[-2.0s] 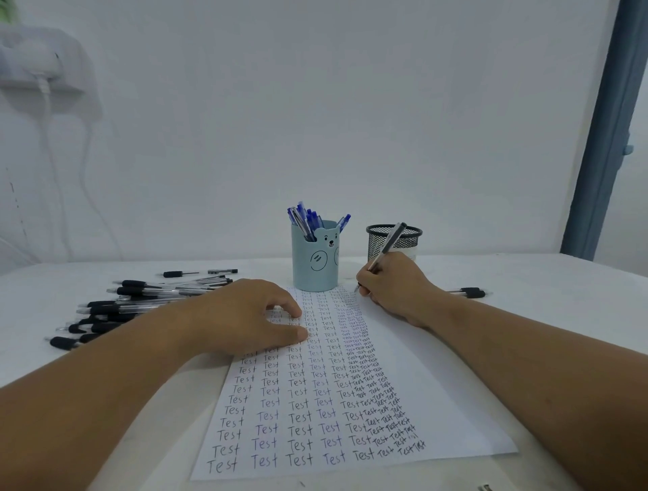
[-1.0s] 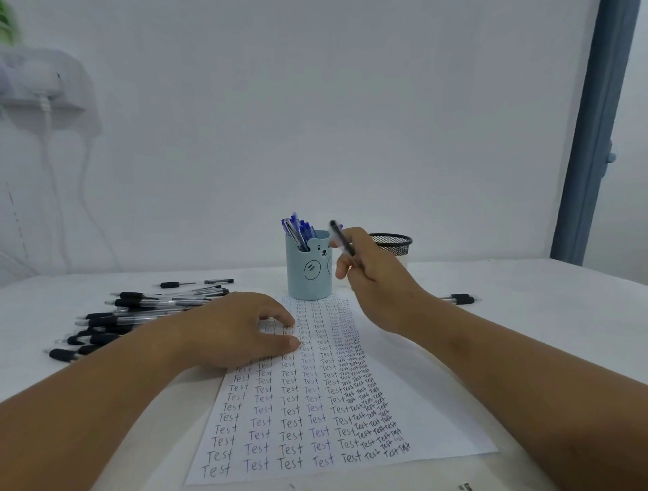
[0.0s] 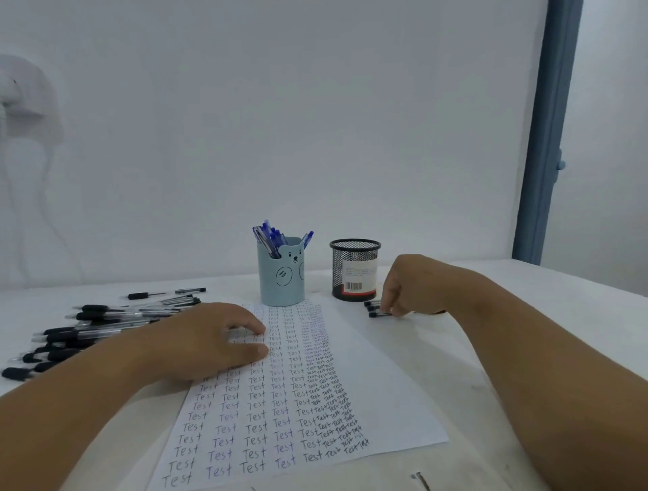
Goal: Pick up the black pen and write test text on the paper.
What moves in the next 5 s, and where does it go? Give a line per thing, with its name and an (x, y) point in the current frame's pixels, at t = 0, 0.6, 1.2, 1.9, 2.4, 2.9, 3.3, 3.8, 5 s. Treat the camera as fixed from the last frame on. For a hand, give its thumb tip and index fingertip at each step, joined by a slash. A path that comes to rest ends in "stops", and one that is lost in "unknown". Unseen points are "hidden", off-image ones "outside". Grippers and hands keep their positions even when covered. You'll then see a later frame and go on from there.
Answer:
black pen with clear barrel: hidden hidden (56, 382) (95, 355) (189, 286) (233, 291) (352, 254) (330, 262) (334, 264)
left hand: (271, 346)/(269, 329) (273, 347)/(269, 332) (131, 360)/(149, 342) (154, 346)/(165, 340) (160, 232)/(162, 234) (197, 260)/(199, 254) (280, 332)/(278, 318) (280, 343)/(277, 329) (279, 346)/(278, 329)
right hand: (400, 310)/(383, 313) (351, 306)/(336, 309) (257, 346)/(253, 345) (255, 349)/(252, 348) (276, 329)/(272, 331) (254, 322)/(276, 323) (323, 280)/(323, 281) (318, 287)/(318, 301) (324, 288)/(321, 303)

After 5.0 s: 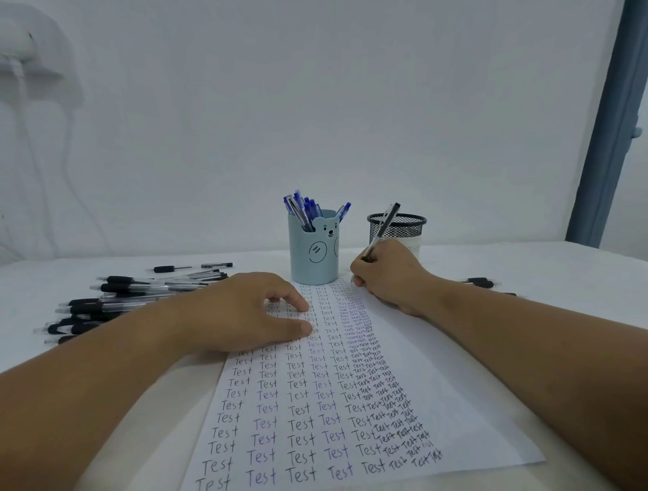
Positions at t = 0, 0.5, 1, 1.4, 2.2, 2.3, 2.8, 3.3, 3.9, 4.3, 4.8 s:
black pen with clear barrel: (378, 238) (375, 238) (375, 235) (383, 230) (358, 241) (362, 241) (434, 274) (457, 286) stops
black pen with clear barrel: hidden hidden hidden hidden hidden hidden hidden hidden hidden (118, 345) (110, 359)
left hand: (318, 328)/(314, 309) (318, 328)/(314, 308) (317, 327)/(313, 308) (316, 326)/(313, 308) (315, 328)/(313, 311) (315, 329)/(313, 311) (316, 332)/(314, 313) (318, 332)/(315, 313) (214, 292)/(233, 291) (182, 353)/(196, 327) (184, 359)/(188, 336)
right hand: (361, 266)/(357, 282) (361, 265)/(359, 280) (361, 265)/(367, 279) (363, 251)/(367, 268) (346, 245)/(339, 254) (352, 246)/(345, 259) (411, 270)/(397, 272) (444, 265)/(415, 271) (284, 318)/(276, 315) (275, 334)/(272, 333) (276, 333)/(273, 336)

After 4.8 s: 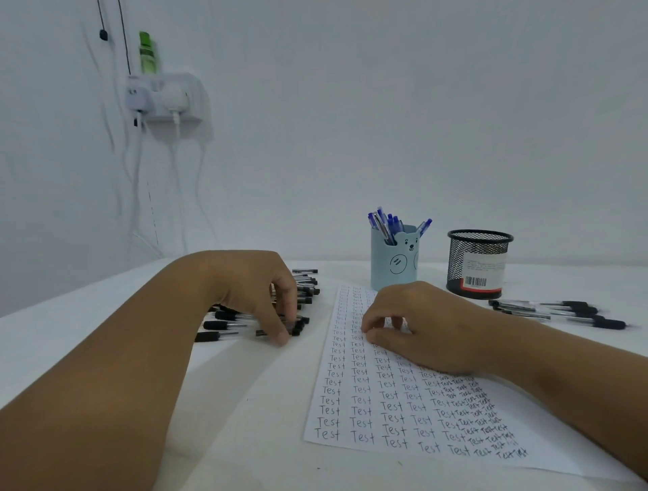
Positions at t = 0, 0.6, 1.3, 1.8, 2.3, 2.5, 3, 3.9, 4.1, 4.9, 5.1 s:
black pen with clear barrel: (243, 334) (250, 334) (315, 255) (333, 267) (464, 245) (473, 250) (458, 256) stops
left hand: (292, 342)/(294, 324) (293, 342)/(292, 331) (300, 213)/(304, 220) (299, 233)/(304, 235) (386, 282)/(387, 284) (392, 325)/(385, 315) stops
right hand: (364, 330)/(360, 334) (364, 331)/(360, 334) (364, 331)/(360, 332) (373, 283)/(364, 288) (437, 273)/(436, 286) (446, 271)/(442, 287) (438, 279)/(435, 297) (438, 278)/(435, 297) (439, 278)/(436, 297) (441, 278)/(444, 293) (442, 279)/(443, 294)

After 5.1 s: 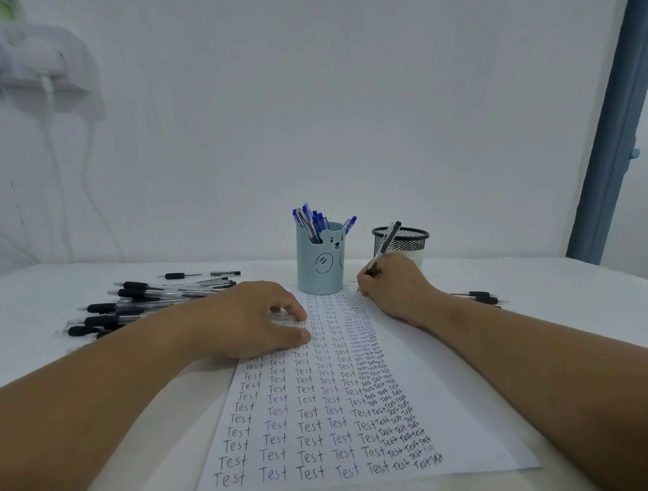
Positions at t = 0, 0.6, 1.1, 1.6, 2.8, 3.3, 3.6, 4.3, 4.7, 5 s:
black pen with clear barrel: (381, 253) (382, 233) (372, 263) (433, 280) (459, 297) (459, 297) (459, 297) (459, 297) (459, 297) hidden
black pen with clear barrel: hidden hidden hidden hidden (151, 348) (155, 347) (230, 264) (238, 265) (288, 256) (398, 234)
left hand: (313, 330)/(310, 317) (312, 332)/(308, 319) (312, 316)/(312, 309) (308, 309)/(310, 306) (188, 344)/(203, 328) (204, 344)/(202, 339) (236, 218)/(243, 231) (199, 226)/(200, 234) (246, 214)/(268, 228) (325, 303)/(323, 294)
right hand: (367, 276)/(369, 292) (368, 238)/(359, 237) (362, 258)/(361, 274) (421, 282)/(406, 277) (288, 331)/(282, 325) (302, 324)/(297, 326) (312, 315)/(309, 319) (320, 298)/(313, 300) (317, 288)/(328, 295) (376, 268)/(373, 272)

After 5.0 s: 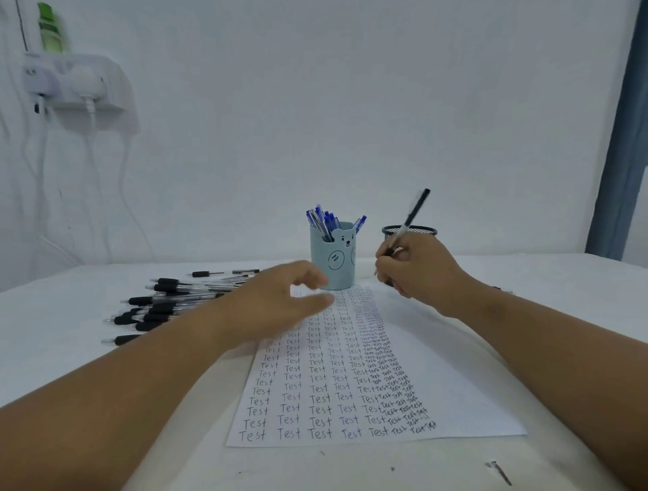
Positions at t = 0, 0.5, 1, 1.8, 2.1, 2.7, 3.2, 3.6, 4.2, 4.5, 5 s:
black pen with clear barrel: (403, 231) (390, 249) (387, 254) (388, 253) (388, 253) (387, 252) (388, 234) (420, 212) (408, 252) (459, 287) (459, 287)
left hand: (335, 295)/(333, 287) (336, 333)/(331, 315) stops
right hand: (384, 263)/(381, 267) (376, 266)/(373, 279) (375, 272)/(370, 285) (375, 271)/(374, 285) (376, 270)/(377, 284) (377, 269)/(380, 286) (375, 231)/(369, 262) (411, 221)/(408, 199) (394, 257)/(394, 252) (470, 311)/(463, 298) (468, 310)/(457, 296)

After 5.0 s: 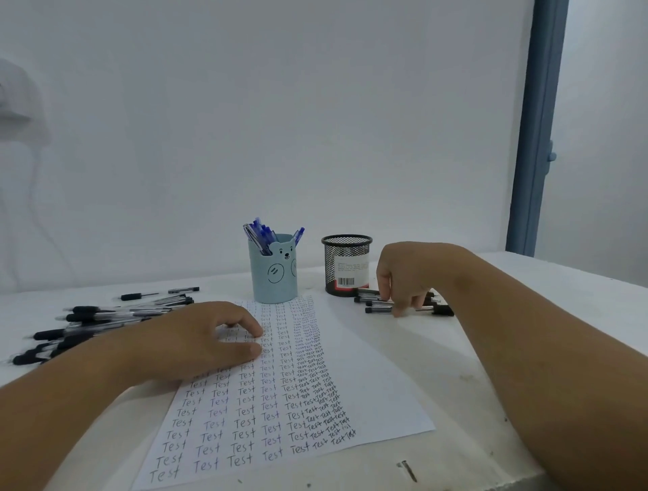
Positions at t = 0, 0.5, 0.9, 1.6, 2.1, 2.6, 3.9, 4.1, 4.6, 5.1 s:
black pen with clear barrel: hidden hidden hidden (85, 375) (174, 268) (180, 295) (382, 308) (400, 327) (393, 331) (393, 332)
left hand: (266, 347)/(265, 333) (265, 346)/(264, 335) (259, 337)/(258, 331) (135, 380)/(142, 361) (175, 223)/(185, 226) (151, 254)/(150, 263) (274, 364)/(280, 337) (273, 364)/(279, 338) (274, 367)/(276, 343) (269, 365)/(278, 342)
right hand: (401, 314)/(391, 301) (398, 307)/(390, 303) (338, 300)/(336, 290) (231, 356)/(240, 354) (255, 327)/(260, 334) (253, 312)/(256, 321) (313, 341)/(350, 359) (317, 385)/(372, 390) (332, 392)/(377, 398) (330, 393)/(379, 398)

